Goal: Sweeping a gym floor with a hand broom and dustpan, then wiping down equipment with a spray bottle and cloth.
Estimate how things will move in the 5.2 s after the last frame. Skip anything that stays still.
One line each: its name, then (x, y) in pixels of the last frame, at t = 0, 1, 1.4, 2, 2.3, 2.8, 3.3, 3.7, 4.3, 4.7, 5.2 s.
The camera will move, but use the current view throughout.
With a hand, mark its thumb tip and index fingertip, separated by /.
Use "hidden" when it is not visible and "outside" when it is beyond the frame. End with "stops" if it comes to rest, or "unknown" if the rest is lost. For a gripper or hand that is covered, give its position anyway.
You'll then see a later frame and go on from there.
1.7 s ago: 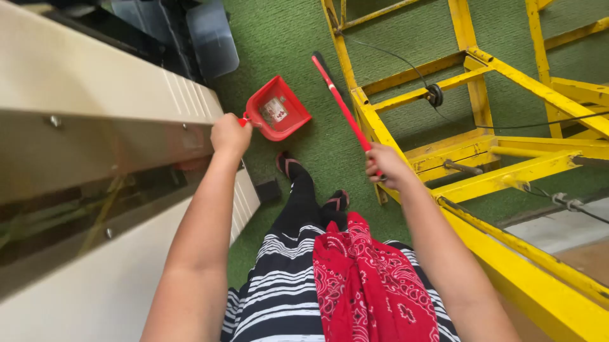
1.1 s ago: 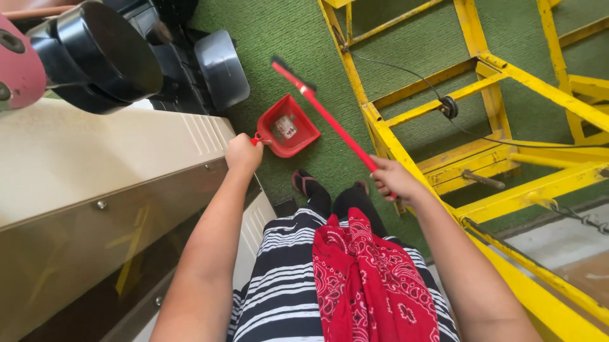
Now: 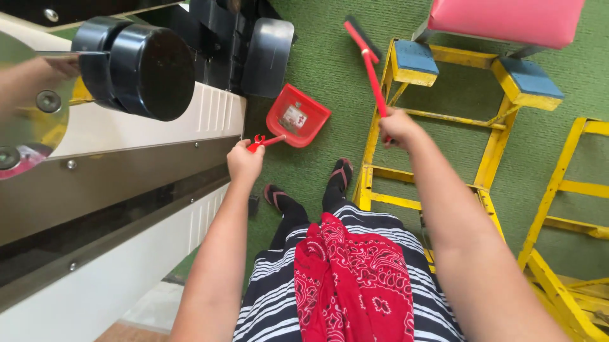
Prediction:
red long-handled dustpan: (297, 117) (292, 112) (293, 104) (341, 6) outside outside outside outside outside outside outside
red broom with black bristles: (373, 78) (340, 118) (354, 118) (407, 11) outside outside outside outside outside outside outside
left hand: (262, 146)/(248, 142) (283, 140)/(274, 146) (288, 131)/(283, 134) (321, 33)/(311, 40) outside/(312, 11) outside outside outside outside outside outside
right hand: (380, 125)/(375, 116) (354, 164)/(354, 166) (395, 154)/(386, 146) (424, 73)/(424, 80) (421, 41)/(422, 38) outside (432, 14)/outside outside outside outside outside

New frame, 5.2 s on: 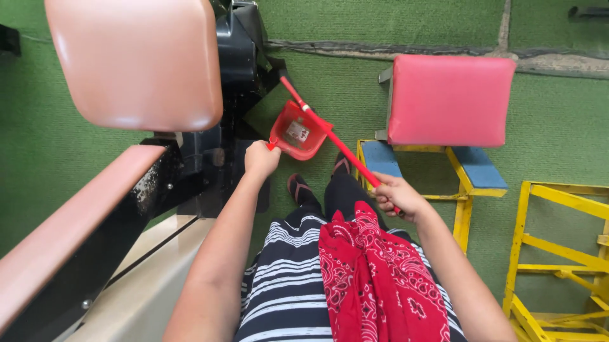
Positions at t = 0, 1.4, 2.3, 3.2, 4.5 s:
red long-handled dustpan: (300, 131) outside outside outside outside
red broom with black bristles: (335, 141) outside outside outside outside
left hand: (278, 147)/(272, 151) outside outside outside outside
right hand: (374, 192)/(366, 172) (469, 35)/(454, 29) outside outside outside

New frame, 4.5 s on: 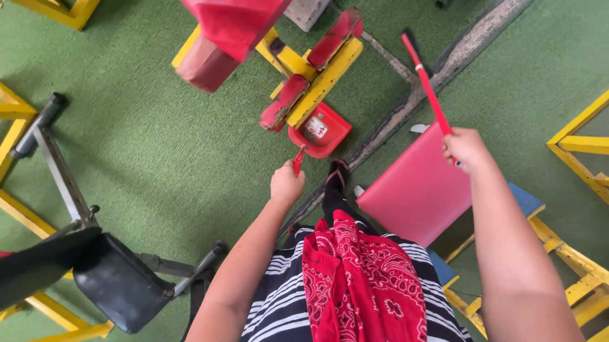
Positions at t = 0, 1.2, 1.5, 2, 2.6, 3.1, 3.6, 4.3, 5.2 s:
red long-handled dustpan: (319, 130) (324, 121) (316, 124) (317, 124) (319, 123) (399, 67) outside outside outside
red broom with black bristles: (431, 97) (395, 118) (363, 124) (352, 146) (341, 156) (438, 94) (523, 18) outside outside
left hand: (301, 171)/(292, 161) (300, 145)/(295, 142) (295, 140)/(289, 139) (298, 133)/(288, 132) (300, 127)/(292, 123) (362, 86)/(356, 78) (415, 5)/outside outside outside
right hand: (446, 140)/(441, 141) (387, 178)/(383, 170) (368, 175)/(375, 161) (366, 193)/(364, 179) (352, 200)/(347, 192) (433, 135)/(429, 139) (525, 74)/(514, 69) (438, 15)/(435, 19) (480, 42)/(470, 39)

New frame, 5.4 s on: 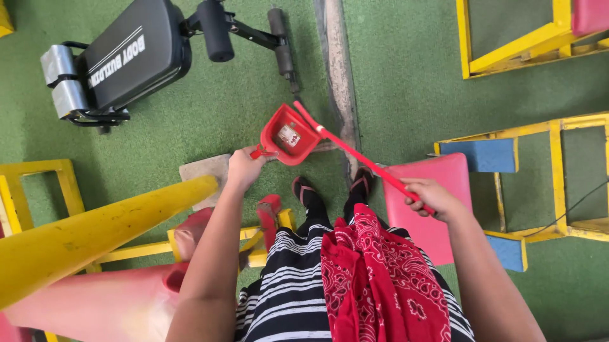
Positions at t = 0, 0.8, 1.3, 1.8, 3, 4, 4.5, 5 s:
red long-handled dustpan: (290, 136) (424, 118) (430, 117) (431, 116) (415, 3) (408, 1) outside outside
red broom with black bristles: (357, 155) (465, 143) (501, 145) (441, 153) (412, 73) (422, 56) outside (431, 10)
left hand: (270, 157)/(262, 150) (411, 136)/(403, 133) (414, 128)/(404, 127) (417, 131)/(405, 128) (405, 15)/(398, 14) (388, 2)/outside outside outside
right hand: (408, 190)/(397, 179) (448, 183)/(445, 188) (531, 206)/(521, 190) (442, 204)/(439, 201) (403, 112)/(400, 109) (435, 103)/(430, 96) (506, 39)/(499, 35) (439, 52)/(437, 49)

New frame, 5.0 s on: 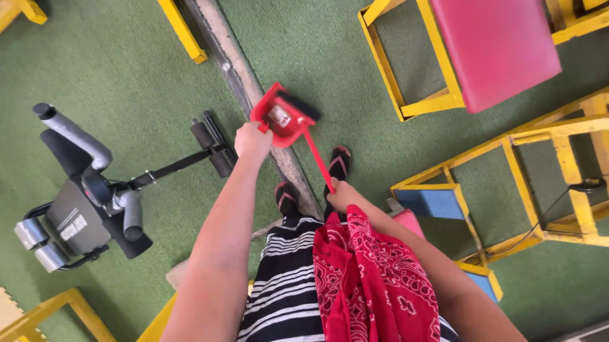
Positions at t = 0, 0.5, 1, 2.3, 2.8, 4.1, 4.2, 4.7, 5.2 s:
red long-handled dustpan: (282, 115) (283, 108) (272, 103) (250, 57) (251, 0) (245, 5) (249, 9) (250, 27) (251, 50)
red broom with black bristles: (315, 152) (377, 81) (330, 124) (287, 17) outside outside (306, 5) outside (323, 3)
left hand: (267, 132)/(260, 124) (270, 126)/(262, 120) (266, 122)/(258, 119) (228, 89)/(224, 90) (263, 46)/(254, 57) (254, 28)/(249, 41) (254, 30)/(250, 43) (251, 58)/(246, 65) (255, 64)/(253, 70)
right hand: (331, 195)/(331, 185) (392, 129)/(387, 123) (372, 155)/(361, 139) (337, 52)/(330, 53) outside (344, 0)/outside (360, 3)/(344, 0) outside outside

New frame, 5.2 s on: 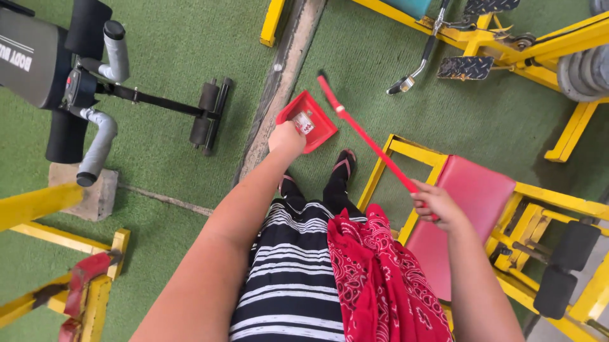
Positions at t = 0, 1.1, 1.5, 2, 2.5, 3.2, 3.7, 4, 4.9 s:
red long-handled dustpan: (306, 122) (311, 123) (326, 116) (332, 113) (330, 118) (258, 44) outside outside outside
red broom with black bristles: (375, 148) (367, 111) (367, 132) (420, 56) (377, 131) (315, 42) outside outside outside
left hand: (300, 134)/(294, 133) (300, 141)/(292, 140) (302, 140)/(297, 134) (309, 144)/(300, 138) (309, 138)/(300, 135) (239, 75)/(231, 69) (191, 21)/(177, 15) (186, 4)/outside outside
right hand: (414, 196)/(408, 180) (372, 154)/(369, 148) (399, 168)/(388, 155) (426, 93)/(422, 89) (410, 153)/(400, 140) (367, 79)/(350, 70) (298, 26)/(287, 15) outside outside

